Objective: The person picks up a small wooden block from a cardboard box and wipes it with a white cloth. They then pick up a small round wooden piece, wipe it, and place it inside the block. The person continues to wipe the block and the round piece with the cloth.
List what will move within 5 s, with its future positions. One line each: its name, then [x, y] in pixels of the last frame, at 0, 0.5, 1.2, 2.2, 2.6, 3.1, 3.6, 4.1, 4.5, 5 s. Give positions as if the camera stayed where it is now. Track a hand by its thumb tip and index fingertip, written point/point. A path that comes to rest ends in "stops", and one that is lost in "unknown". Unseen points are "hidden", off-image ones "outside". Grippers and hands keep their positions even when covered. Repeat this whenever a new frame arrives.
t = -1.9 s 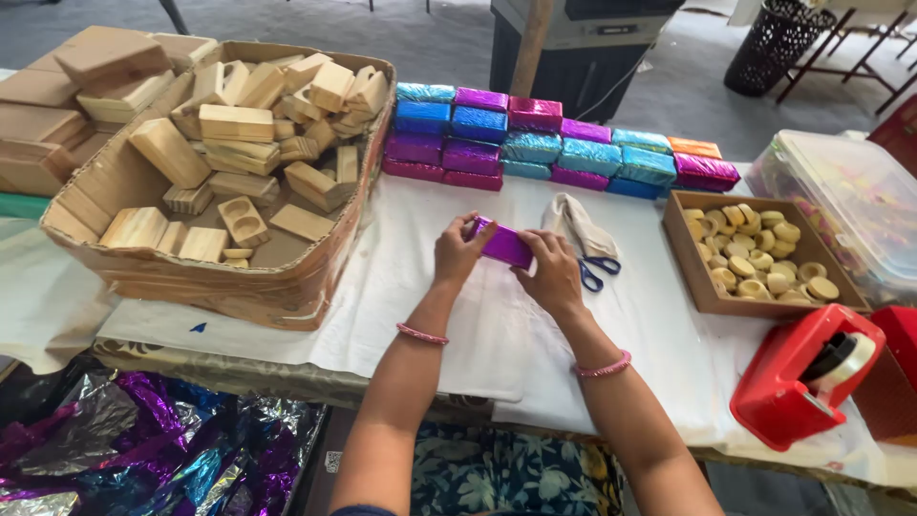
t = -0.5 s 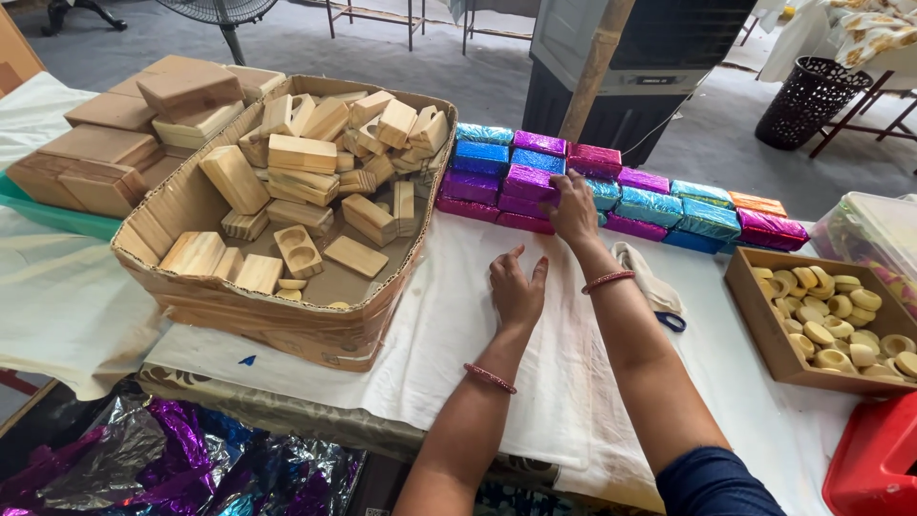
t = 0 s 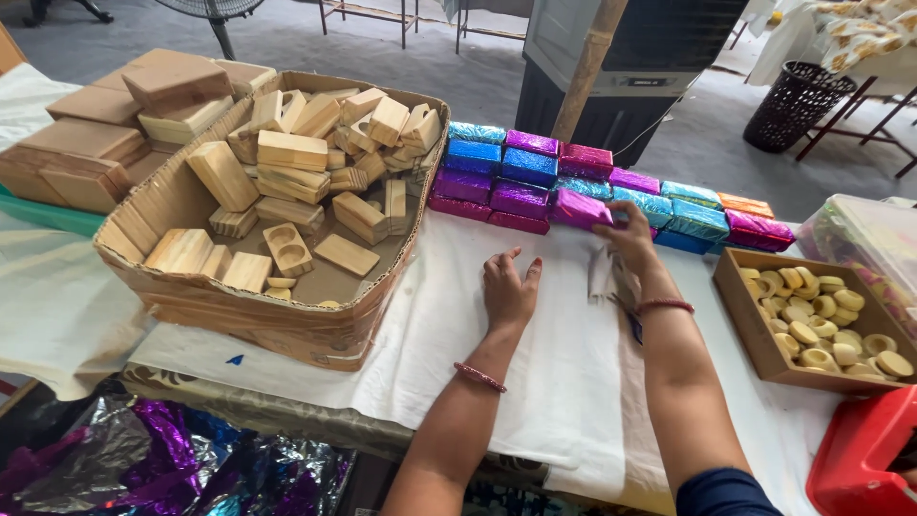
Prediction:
wooden block with swivel lid: [179, 252] [179, 252] [179, 252] [177, 254] [199, 249] [405, 171] [552, 244] [586, 256] [579, 260] [577, 263]
small white cloth: [608, 274] [608, 274] [598, 271] [611, 266] [629, 265] [655, 280] [662, 269] [659, 256] [635, 247] hidden
left hand: [540, 262]/[516, 250] [543, 265]/[521, 254] [557, 211]/[547, 179] [221, 290]/[168, 235] [197, 263]/[153, 234] [331, 190]/[334, 155] [528, 226]/[537, 224] [557, 237]/[575, 246] [563, 249]/[576, 248] [571, 256]/[573, 250]
right hand: [593, 228]/[606, 209] [586, 238]/[599, 224] [583, 284]/[590, 273] [579, 291]/[585, 276] [581, 289]/[588, 276] [593, 286]/[599, 285] [601, 272]/[596, 254] [609, 263]/[605, 249] [585, 262]/[588, 252] [582, 266]/[583, 255]

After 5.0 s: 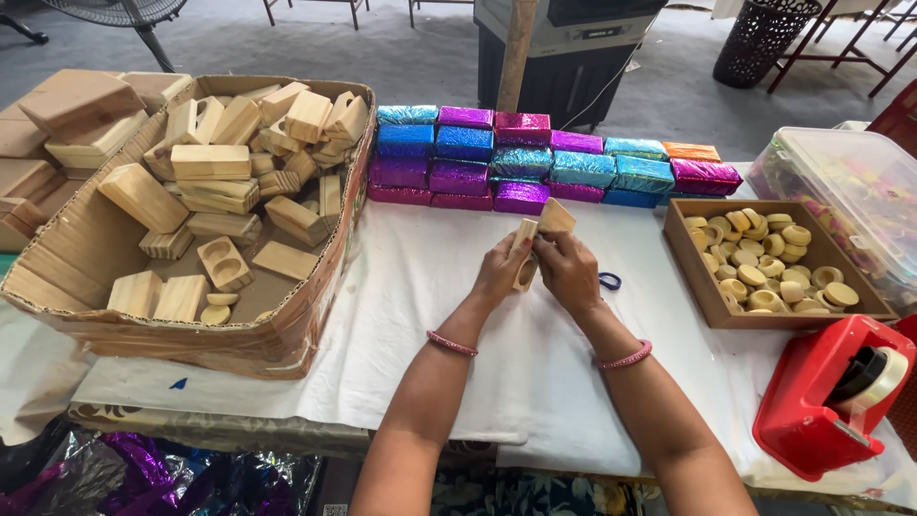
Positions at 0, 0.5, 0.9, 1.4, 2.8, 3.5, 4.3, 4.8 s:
wooden block with swivel lid: [527, 248] [532, 247] [534, 246] [501, 228] [516, 240] [522, 249] [500, 236] [518, 234]
small white cloth: hidden hidden hidden [508, 246] [531, 265] [531, 268] [522, 242] [513, 231]
left hand: [528, 238]/[532, 231] [537, 247]/[533, 233] [536, 247]/[532, 231] [494, 225]/[501, 218] [514, 234]/[512, 220] [518, 236]/[525, 228] [493, 223]/[503, 217] [512, 239]/[515, 226]
right hand: [537, 249]/[536, 238] [539, 250]/[540, 241] [538, 250]/[539, 241] [512, 266]/[510, 253] [527, 254]/[530, 240] [537, 249]/[535, 236] [526, 248]/[532, 229] [515, 266]/[514, 241]

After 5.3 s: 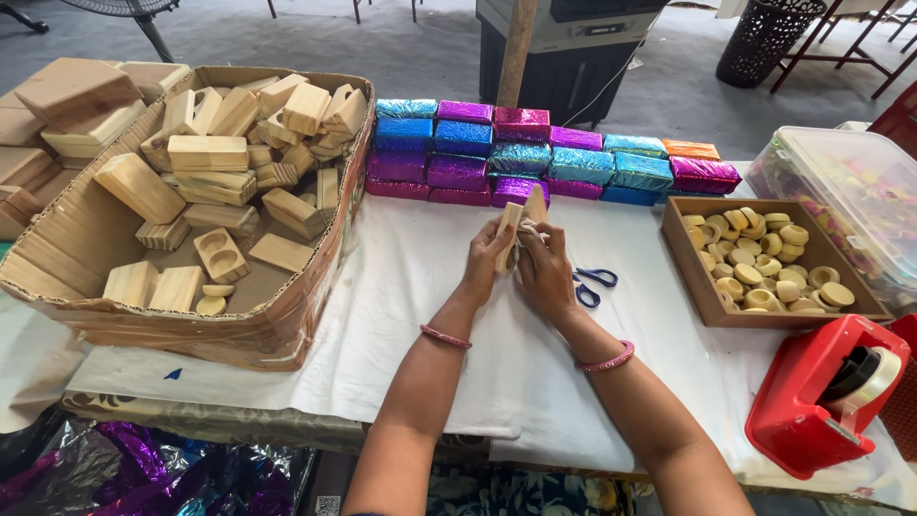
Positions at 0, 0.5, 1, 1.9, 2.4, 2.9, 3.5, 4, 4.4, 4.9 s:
wooden block with swivel lid: [512, 232] [496, 226] [504, 231] [507, 234] [515, 240] [512, 241] [493, 227] [494, 229] [500, 230] [512, 236]
small white cloth: [529, 232] [508, 260] [512, 264] [513, 238] [524, 251] [515, 246] [504, 240] [506, 261] [510, 251] [524, 250]
left hand: [509, 225]/[519, 218] [481, 216]/[494, 203] [489, 220]/[503, 208] [493, 220]/[509, 211] [510, 227]/[520, 214] [506, 223]/[520, 217] [469, 216]/[490, 209] [476, 217]/[490, 209] [486, 217]/[499, 208] [503, 221]/[514, 215]
right hand: [521, 252]/[520, 232] [508, 267]/[507, 249] [511, 269]/[514, 252] [518, 258]/[513, 233] [529, 256]/[525, 229] [526, 255]/[518, 237] [514, 259]/[506, 238] [505, 272]/[499, 251] [514, 267]/[500, 255] [526, 247]/[526, 229]

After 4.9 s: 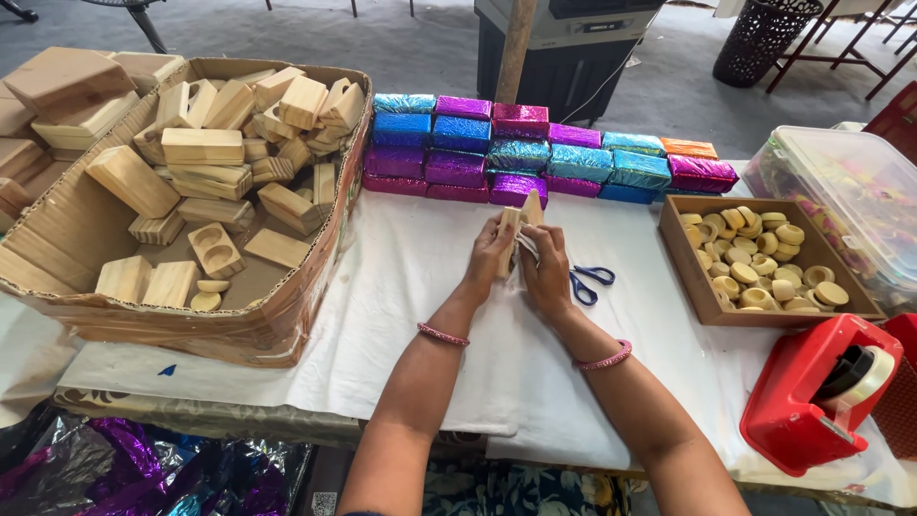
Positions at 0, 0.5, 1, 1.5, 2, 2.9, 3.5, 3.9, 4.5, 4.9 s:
small white cloth: [524, 249] [520, 265] [522, 253] [520, 266] [539, 232] [545, 237] [534, 250] [543, 236] stops
left hand: [503, 221]/[514, 215] [514, 228]/[517, 214] [511, 225]/[514, 213] [510, 227]/[519, 220] [499, 220]/[509, 216] [521, 231]/[517, 209] stops
right hand: [526, 246]/[526, 228] [524, 250]/[517, 236] [521, 247]/[518, 234] [524, 251]/[517, 237] [536, 242]/[538, 225] [548, 240]/[551, 223] [544, 239]/[547, 222] stops

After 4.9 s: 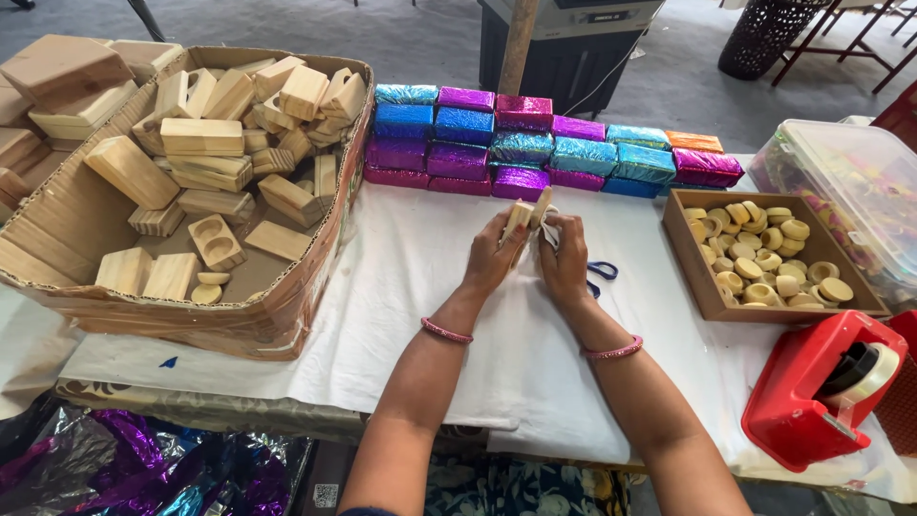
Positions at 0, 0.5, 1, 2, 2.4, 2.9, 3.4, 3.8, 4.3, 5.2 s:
wooden block with swivel lid: [520, 225] [515, 233] [517, 235] [516, 234] [515, 233] [515, 234] [526, 231] [521, 229] [526, 225] [497, 219]
small white cloth: [547, 232] [535, 252] [542, 239] [536, 244] [534, 243] [533, 244] [553, 230] [551, 228] [535, 248] [504, 257]
left hand: [523, 226]/[520, 207] [518, 223]/[518, 210] [519, 224]/[518, 211] [520, 225]/[516, 212] [521, 226]/[517, 213] [521, 225]/[514, 212] [533, 235]/[527, 210] [529, 233]/[524, 210] [524, 227]/[520, 202] [489, 209]/[497, 198]
right hand: [544, 236]/[548, 220] [542, 243]/[547, 225] [543, 240]/[548, 223] [537, 242]/[543, 227] [535, 243]/[542, 228] [533, 245]/[541, 230] [557, 226]/[562, 216] [551, 232]/[556, 219] [531, 244]/[529, 224] [503, 263]/[498, 246]

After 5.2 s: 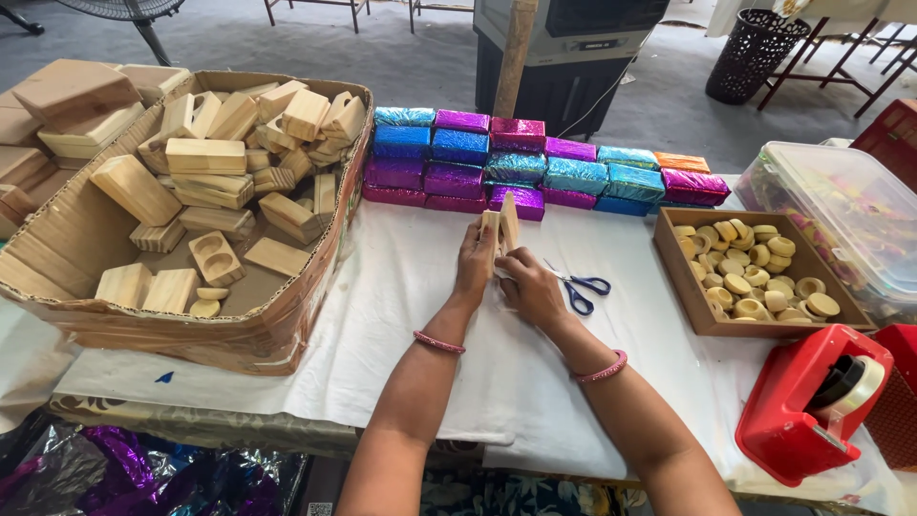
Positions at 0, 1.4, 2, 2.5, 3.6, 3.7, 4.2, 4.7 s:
wooden block with swivel lid: [496, 234] [520, 243] [517, 243] [507, 242] [494, 224] [498, 224] [507, 231] [503, 244]
small white cloth: [503, 271] [543, 235] [529, 260] [530, 253] [491, 261] stops
left hand: [488, 224]/[495, 214] [493, 227]/[511, 225] [525, 248]/[515, 222] [499, 228]/[502, 227] [481, 233]/[497, 229] [478, 232]/[502, 234] [482, 237]/[508, 238] [480, 231]/[511, 236]
right hand: [502, 276]/[497, 260] [548, 246]/[550, 222] [524, 259]/[526, 242] [534, 250]/[532, 235] [510, 272]/[497, 252] [502, 277]/[489, 258] [508, 279]/[494, 256] [501, 283]/[489, 262]

